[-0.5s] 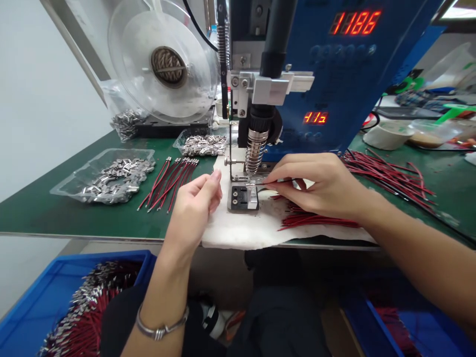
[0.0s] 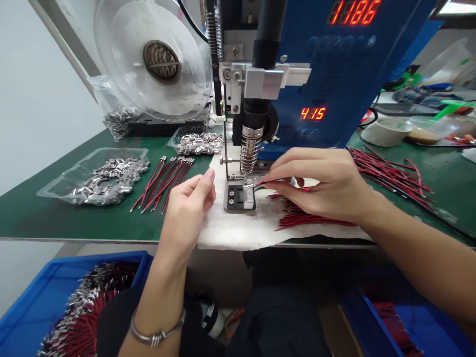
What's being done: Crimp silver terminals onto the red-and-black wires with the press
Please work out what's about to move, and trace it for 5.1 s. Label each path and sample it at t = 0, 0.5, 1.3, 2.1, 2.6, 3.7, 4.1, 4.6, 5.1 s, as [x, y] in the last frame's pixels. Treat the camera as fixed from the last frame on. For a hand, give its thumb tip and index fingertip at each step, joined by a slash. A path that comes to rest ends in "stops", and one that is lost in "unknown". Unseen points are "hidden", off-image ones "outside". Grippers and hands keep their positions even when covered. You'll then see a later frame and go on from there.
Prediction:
red-and-black wire with silver terminal: [283, 180] [284, 192] [212, 220] [193, 197] [185, 187] [185, 187] hidden hidden hidden
red-and-black wire: hidden hidden hidden hidden hidden [303, 190] [298, 184] [279, 184] [273, 182]
small silver terminal: hidden hidden hidden hidden hidden hidden [208, 180] [226, 161] [239, 180]
left hand: [212, 172]/[207, 202] [217, 186]/[221, 222] [213, 210]/[209, 223] [188, 181]/[180, 187] [126, 167]/[113, 164] unknown
right hand: [269, 183]/[264, 189] [291, 194]/[283, 201] [290, 225]/[285, 232] [344, 208]/[342, 211] [318, 204]/[310, 206] [308, 188]/[301, 191] [312, 185]/[299, 187] [273, 185]/[279, 190] [266, 181]/[264, 187]

